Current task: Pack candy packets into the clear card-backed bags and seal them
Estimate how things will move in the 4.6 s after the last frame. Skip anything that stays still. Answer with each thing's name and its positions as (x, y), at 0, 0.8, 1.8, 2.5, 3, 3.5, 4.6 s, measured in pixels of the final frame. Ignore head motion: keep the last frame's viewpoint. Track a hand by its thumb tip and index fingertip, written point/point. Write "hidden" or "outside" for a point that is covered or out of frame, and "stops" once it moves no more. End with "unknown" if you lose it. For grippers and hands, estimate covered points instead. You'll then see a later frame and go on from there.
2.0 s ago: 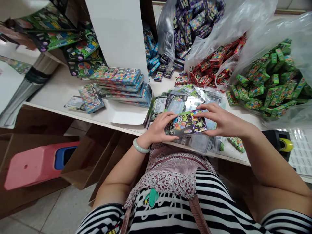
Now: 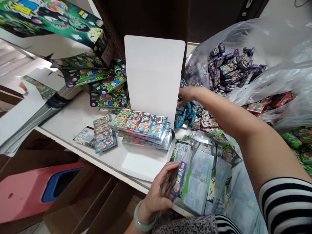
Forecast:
black and green card-backed bag: (175, 182) (180, 189) (205, 193) (216, 216) (219, 219) (228, 220) outside
purple candy packet: (179, 178) (186, 184) hidden hidden hidden hidden hidden
blue candy packet: hidden (187, 107) (239, 174) outside (250, 227) (255, 232) (236, 220)
left hand: (167, 213)/(177, 166) (185, 210)/(183, 168) (206, 215)/(202, 182) outside/(217, 203) outside/(220, 206) outside/(223, 207) outside/(216, 212)
right hand: (176, 102)/(174, 96) (184, 115)/(186, 101) (238, 189)/(240, 167) outside/(247, 233) outside/(240, 217) outside/(255, 223) outside/(254, 219)

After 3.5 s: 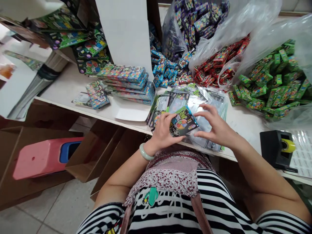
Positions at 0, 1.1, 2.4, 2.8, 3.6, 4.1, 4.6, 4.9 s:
black and green card-backed bag: (182, 123) (185, 141) (182, 143) (182, 142) (189, 140) (190, 140) (186, 141) (184, 140)
blue candy packet: (193, 118) (188, 123) (184, 128) (181, 129) hidden hidden hidden hidden
left hand: (186, 136)/(178, 114) (179, 137)/(177, 122) (182, 125)/(178, 128) (181, 132)/(180, 127) (184, 124)/(184, 124) (186, 124)/(185, 123) (184, 124)/(184, 126) (188, 126)/(184, 125)
right hand: (192, 132)/(193, 114) (195, 130)/(199, 121) (188, 125)/(191, 129) (191, 131)/(190, 130) (242, 123)/(239, 122) (243, 121)/(246, 123) (185, 121)/(191, 123) (182, 122)/(189, 123)

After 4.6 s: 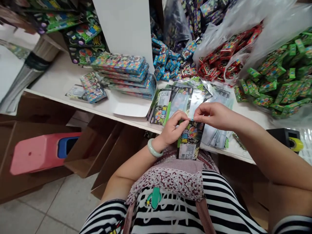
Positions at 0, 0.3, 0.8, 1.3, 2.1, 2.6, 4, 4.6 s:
black and green card-backed bag: (190, 139) (188, 138) (189, 140) (114, 39) (121, 62) (124, 75) (117, 82) (117, 82)
stack of filled candy bags: (124, 74) (124, 74) (124, 74) (124, 74) (130, 78) (129, 83) (124, 94) (123, 93)
display box with white lid: (132, 64) (132, 64) (132, 64) (132, 64) (132, 64) (125, 55) (122, 71) (123, 72)
left hand: (189, 121)/(188, 123) (192, 124)/(188, 122) (190, 139)/(188, 127) (99, 60)/(102, 45) (97, 49)/(94, 49) (90, 65)/(107, 71) (96, 96)/(106, 89) (101, 107)/(98, 96)
right hand: (190, 118)/(195, 120) (187, 119)/(193, 120) (187, 123)/(192, 124) (195, 116)/(195, 116) unknown

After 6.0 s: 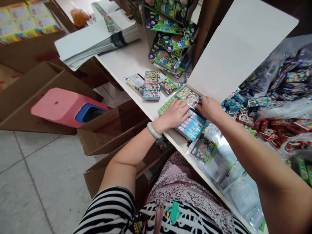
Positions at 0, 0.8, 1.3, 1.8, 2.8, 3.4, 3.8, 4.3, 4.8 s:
black and green card-backed bag: (190, 98) (194, 103) (196, 105) (197, 103) (200, 97) stops
stack of filled candy bags: (184, 116) (186, 116) (186, 116) (187, 114) (188, 111) (192, 114) stops
black and green card-backed bag: hidden hidden hidden hidden (213, 142) (212, 141) (211, 139) (255, 168) (270, 180)
left hand: (192, 114)/(191, 109) (191, 114)/(190, 110) (191, 114)/(190, 110) (190, 114)/(190, 110) (188, 111)/(192, 102) (216, 166)/(218, 150) (215, 168)/(219, 154) (248, 150)/(251, 147) (256, 166)/(259, 158)
right hand: (196, 106)/(201, 102) (187, 103)/(194, 101) (184, 101)/(193, 102) unknown

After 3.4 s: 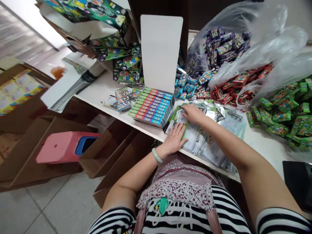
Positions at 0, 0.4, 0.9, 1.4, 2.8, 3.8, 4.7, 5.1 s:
black and green card-backed bag: (179, 122) (179, 121) (192, 123) (196, 124) (200, 154) (200, 165) (198, 166) (201, 162)
left hand: (187, 139)/(186, 127) (187, 141)/(188, 129) (184, 113)/(187, 110) (187, 120)/(189, 114) (192, 145)/(190, 131) (202, 148)/(195, 144) (195, 151)/(195, 147) (197, 145)/(197, 143)
right hand: (183, 115)/(182, 109) (183, 117)/(184, 110) (196, 115)/(199, 115) (211, 120)/(210, 108) (211, 150)/(220, 132) (210, 152)/(213, 151) (210, 155)/(209, 153) (210, 150)/(207, 147)

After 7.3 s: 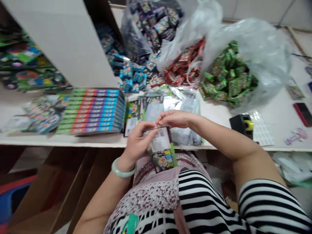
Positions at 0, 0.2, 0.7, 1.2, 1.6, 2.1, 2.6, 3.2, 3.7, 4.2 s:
black and green card-backed bag: (161, 149) (147, 123) (157, 118) (160, 118) (153, 120) (153, 120) (153, 120) (153, 120) (163, 119) (156, 117)
green candy packet: hidden hidden (225, 93) (196, 107) (178, 123) (173, 125) (166, 133) (174, 138) (181, 134) (178, 138)
left hand: (155, 129)/(151, 125) (129, 114)/(123, 110) (144, 125)/(135, 119) (148, 125)/(147, 120) (174, 129)/(172, 126) (169, 130)/(167, 126) (163, 123)/(159, 116) (173, 134)/(170, 129) (167, 130)/(167, 110) (159, 131)/(154, 106)
right hand: (161, 123)/(160, 122) (201, 98)/(198, 96) (219, 95)/(221, 95) (196, 104)/(194, 105) (185, 128)/(177, 130) (187, 118)/(181, 114) (172, 132)/(172, 126) (181, 135)/(173, 124) (177, 141)/(180, 125) (178, 144)/(177, 131)

